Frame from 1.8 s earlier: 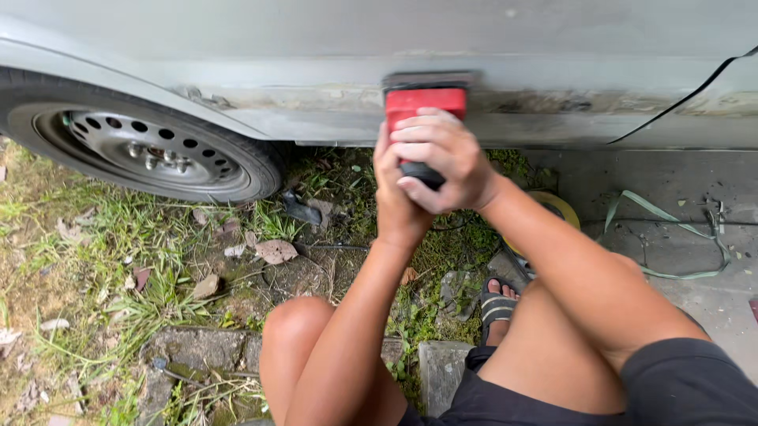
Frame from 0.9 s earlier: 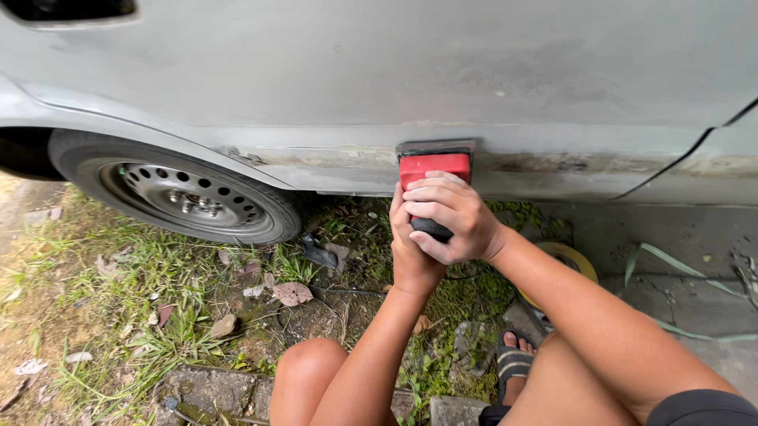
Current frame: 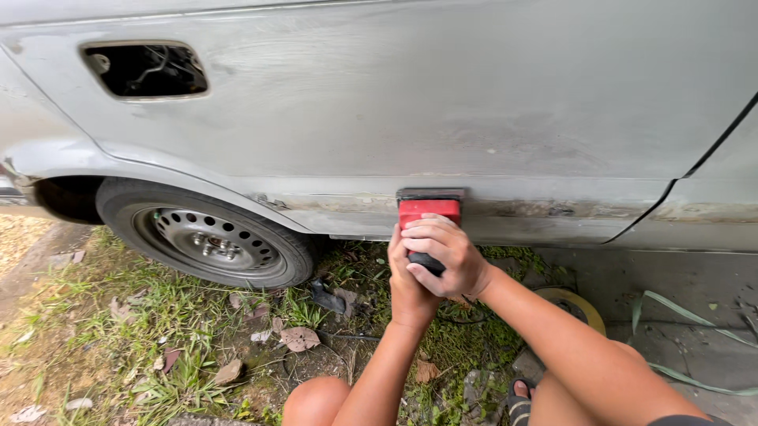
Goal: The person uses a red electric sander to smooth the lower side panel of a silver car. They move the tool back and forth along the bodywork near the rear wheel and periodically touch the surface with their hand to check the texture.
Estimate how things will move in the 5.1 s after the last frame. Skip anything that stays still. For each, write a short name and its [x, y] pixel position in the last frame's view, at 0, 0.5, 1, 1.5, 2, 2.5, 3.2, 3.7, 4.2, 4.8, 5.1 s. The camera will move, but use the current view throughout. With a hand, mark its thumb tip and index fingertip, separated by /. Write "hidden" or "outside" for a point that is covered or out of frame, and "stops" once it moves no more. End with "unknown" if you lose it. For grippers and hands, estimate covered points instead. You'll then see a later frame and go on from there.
red electric sander: [429, 215] [450, 214] [393, 217] [451, 215] [386, 221] [426, 217] [446, 216] [370, 218] [449, 218] [354, 217] [433, 215]
left hand: [438, 265]/[407, 240] [461, 264]/[431, 240] [413, 263]/[377, 238] [458, 265]/[435, 241] [392, 265]/[359, 239] [437, 268]/[409, 239] [459, 264]/[430, 241] [389, 266]/[351, 241] [460, 272]/[434, 241] [370, 264]/[338, 239] [445, 268]/[414, 239]
right hand: [408, 267]/[404, 246] [432, 266]/[428, 245] [368, 263]/[363, 246] [431, 267]/[429, 244] [360, 265]/[356, 251] [406, 264]/[405, 245] [427, 264]/[429, 246] [342, 259]/[342, 246] [433, 265]/[436, 247] [327, 258]/[327, 246] [412, 261]/[414, 244]

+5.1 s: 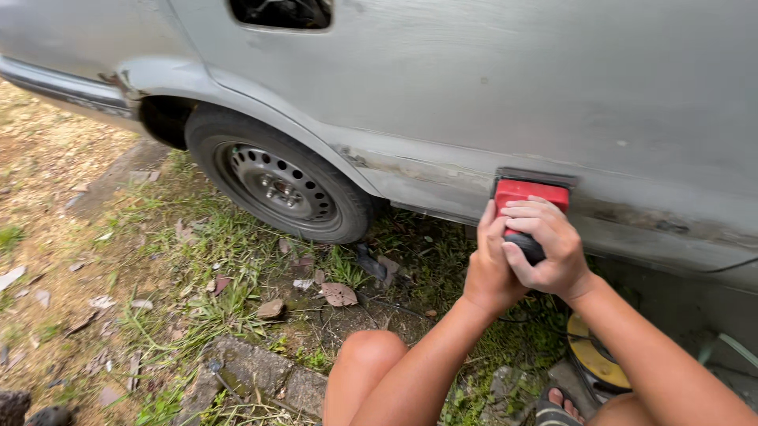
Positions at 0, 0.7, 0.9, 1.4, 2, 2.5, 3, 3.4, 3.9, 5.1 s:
red electric sander: [531, 199] [435, 201] [467, 202] [495, 192] [520, 195] [464, 185] [537, 198] [502, 192] [524, 198] [554, 204]
left hand: [527, 257]/[502, 220] [443, 255]/[411, 215] [473, 260]/[442, 217] [494, 247]/[468, 214] [518, 248]/[494, 218] [465, 241]/[441, 202] [533, 252]/[513, 221] [500, 252]/[475, 214] [523, 254]/[498, 219] [546, 258]/[525, 218]
right hand: [500, 242]/[504, 225] [407, 228]/[407, 220] [436, 233]/[438, 224] [460, 233]/[467, 219] [491, 238]/[496, 227] [431, 222]/[434, 212] [509, 241]/[514, 229] [468, 230]/[474, 219] [494, 239]/[498, 226] [539, 246]/[537, 236]

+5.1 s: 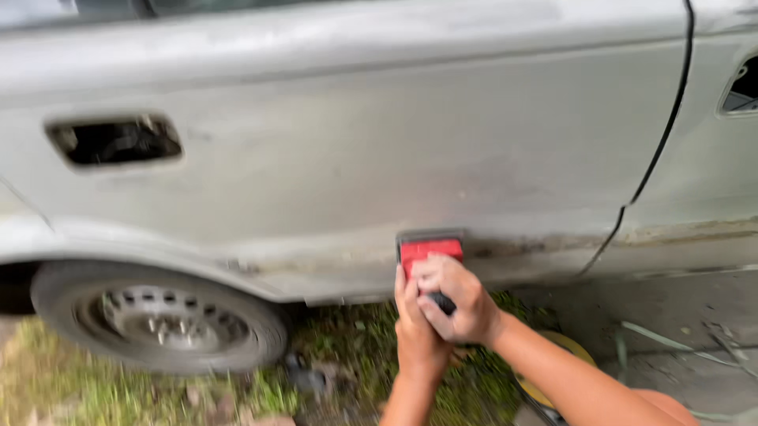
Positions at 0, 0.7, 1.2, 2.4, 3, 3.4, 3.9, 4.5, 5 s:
red electric sander: [430, 258] [407, 256] [407, 278] [425, 263] [369, 277] [435, 270] [383, 271] [364, 270] [446, 260]
left hand: [445, 309]/[416, 277] [420, 309]/[393, 276] [416, 321]/[391, 293] [440, 325]/[422, 280] [385, 318]/[365, 298] [457, 314]/[442, 286] [403, 313]/[377, 298] [399, 315]/[378, 295] [467, 305]/[450, 279]
right hand: [423, 301]/[420, 292] [395, 301]/[394, 290] [397, 319]/[398, 312] [410, 315]/[417, 287] [345, 326]/[361, 307] [424, 308]/[438, 294] [362, 314]/[372, 304] [340, 313]/[349, 305] [439, 293]/[451, 287]

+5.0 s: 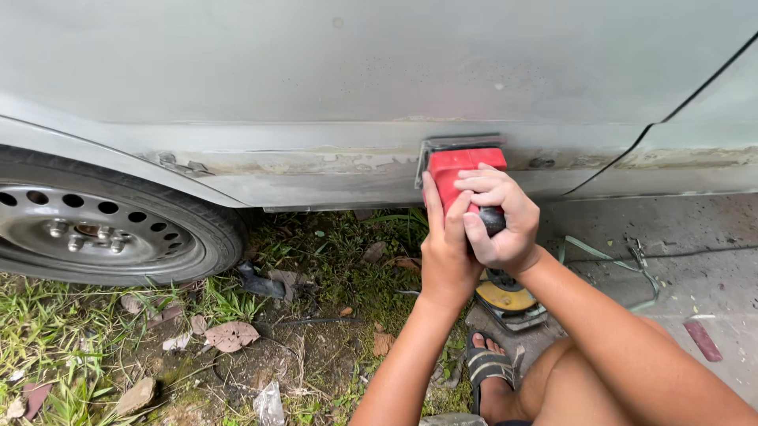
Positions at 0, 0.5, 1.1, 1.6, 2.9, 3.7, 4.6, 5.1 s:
red electric sander: [467, 172] [364, 182] [427, 189] [454, 180] [446, 189] [450, 181] [341, 183] [456, 183]
left hand: [480, 225]/[467, 195] [367, 230]/[344, 203] [436, 239]/[423, 216] [464, 230]/[457, 205] [456, 235]/[444, 213] [462, 229]/[450, 207] [359, 231]/[327, 211] [476, 242]/[466, 197]
right hand: [464, 213]/[473, 205] [341, 234]/[351, 224] [414, 239]/[423, 224] [451, 229]/[461, 217] [442, 242]/[448, 221] [447, 238]/[454, 212] [319, 243]/[326, 220] [471, 223]/[475, 205]

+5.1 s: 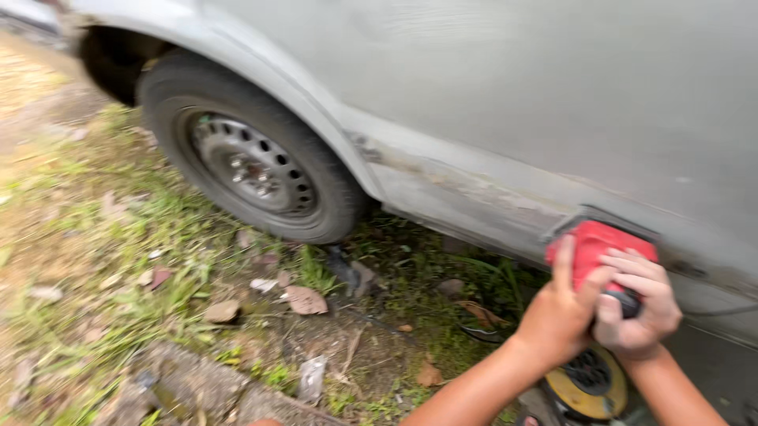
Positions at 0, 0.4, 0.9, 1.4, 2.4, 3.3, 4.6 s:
red electric sander: [604, 253] [487, 216] [496, 220] [508, 224] [441, 207] [527, 224] [468, 210]
left hand: [601, 316]/[610, 269] [488, 281]/[478, 229] [498, 273]/[484, 235] [512, 277]/[501, 243] [449, 265]/[437, 224] [529, 274]/[534, 235] [468, 266]/[458, 231]
right hand: [609, 294]/[617, 280] [474, 260]/[477, 244] [478, 266]/[483, 251] [492, 270]/[498, 256] [425, 224]/[431, 232] [542, 245]/[547, 247] [438, 252]/[448, 243]

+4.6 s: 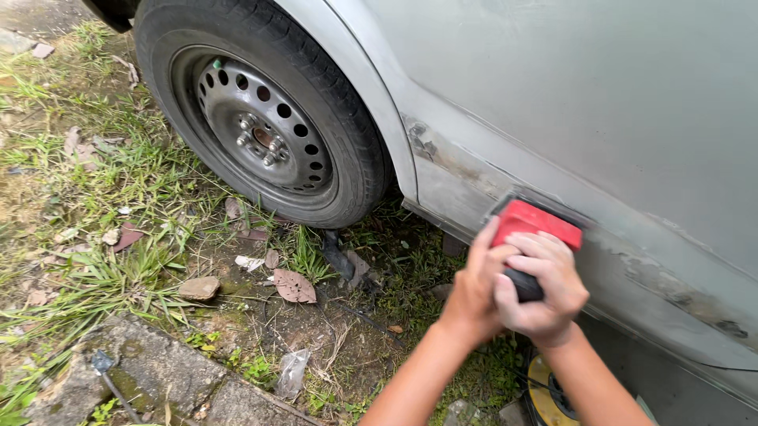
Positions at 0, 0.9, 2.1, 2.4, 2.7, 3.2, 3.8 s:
red electric sander: [535, 232] [556, 240] [517, 236] [538, 247] [506, 235] [499, 236] [537, 241]
left hand: [517, 292]/[518, 254] [543, 299]/[550, 261] [497, 282]/[481, 246] [522, 300]/[508, 257] [496, 287]/[475, 247] [493, 285]/[475, 246] [523, 298]/[512, 255]
right hand: [496, 276]/[508, 266] [533, 287]/[544, 273] [478, 257]/[480, 258] [502, 267]/[502, 268] [471, 254]/[471, 255] [469, 255]/[469, 256] [509, 263]/[512, 266]

